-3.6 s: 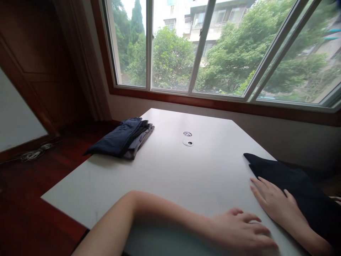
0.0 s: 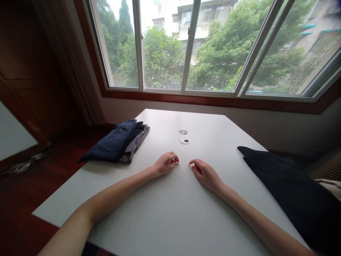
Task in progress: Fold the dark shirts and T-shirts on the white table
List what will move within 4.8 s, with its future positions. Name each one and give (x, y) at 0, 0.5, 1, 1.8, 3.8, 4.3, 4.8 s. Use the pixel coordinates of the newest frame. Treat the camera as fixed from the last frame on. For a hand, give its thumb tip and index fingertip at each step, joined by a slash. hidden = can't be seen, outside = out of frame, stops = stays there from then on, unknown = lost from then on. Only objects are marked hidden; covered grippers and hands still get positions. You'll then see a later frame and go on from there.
navy short-sleeved button-up shirt: (113, 142) (113, 142) (113, 142) (113, 142) hidden (156, 153) (175, 160)
right hand: (193, 166)/(189, 165) (193, 166)/(189, 164) (194, 166)/(189, 164) (194, 166)/(189, 165) (195, 165)/(190, 165) (195, 166)/(190, 164) (205, 154)/(204, 152)

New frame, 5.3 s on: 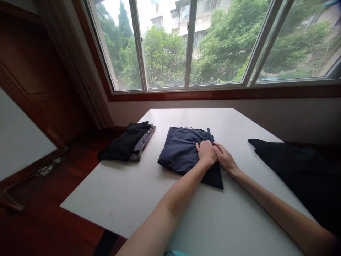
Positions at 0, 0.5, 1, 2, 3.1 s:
left hand: (214, 146)/(213, 145) (210, 140)/(209, 142) stops

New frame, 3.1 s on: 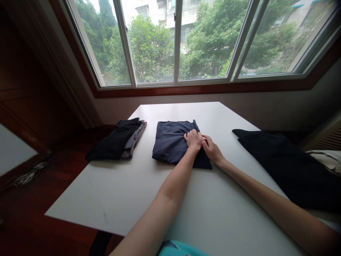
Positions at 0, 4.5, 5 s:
navy short-sleeved button-up shirt: (177, 142) hidden (205, 136)

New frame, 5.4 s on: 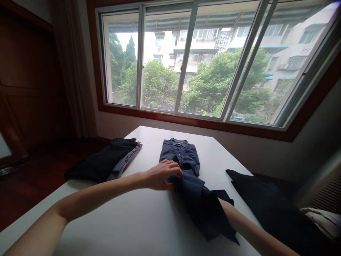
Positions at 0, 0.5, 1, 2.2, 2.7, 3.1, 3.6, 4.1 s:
navy short-sleeved button-up shirt: (191, 181) (183, 192) (182, 197) (184, 199) (189, 205) (189, 207) (179, 205) (177, 195)
left hand: (174, 186)/(181, 180) (151, 245)/(162, 241) (159, 249)/(173, 236) (157, 242)/(165, 247) (149, 227)/(136, 238) (139, 209)/(127, 222) (158, 198)/(154, 202) (179, 163)/(179, 156)

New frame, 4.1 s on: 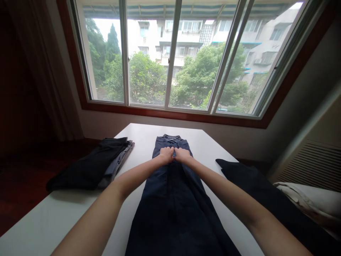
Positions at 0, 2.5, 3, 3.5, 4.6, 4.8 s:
navy short-sleeved button-up shirt: (174, 188) (182, 191) (180, 191) (177, 193) stops
left hand: (173, 158)/(173, 151) (153, 196)/(170, 192) (127, 198)/(138, 206) (130, 249)/(138, 244) outside/(200, 243) (172, 216)/(178, 199)
right hand: (176, 157)/(176, 153) (204, 188)/(197, 180) (234, 228)/(232, 227) outside/(255, 254) outside (253, 254)/(241, 247)

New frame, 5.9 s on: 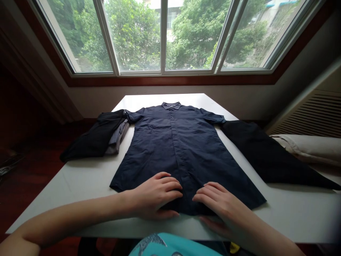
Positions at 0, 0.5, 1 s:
left hand: (180, 220)/(185, 199) (180, 222)/(188, 209) (177, 218)/(185, 213)
right hand: (202, 209)/(193, 204) (206, 200)/(194, 198) (197, 214)/(188, 216)

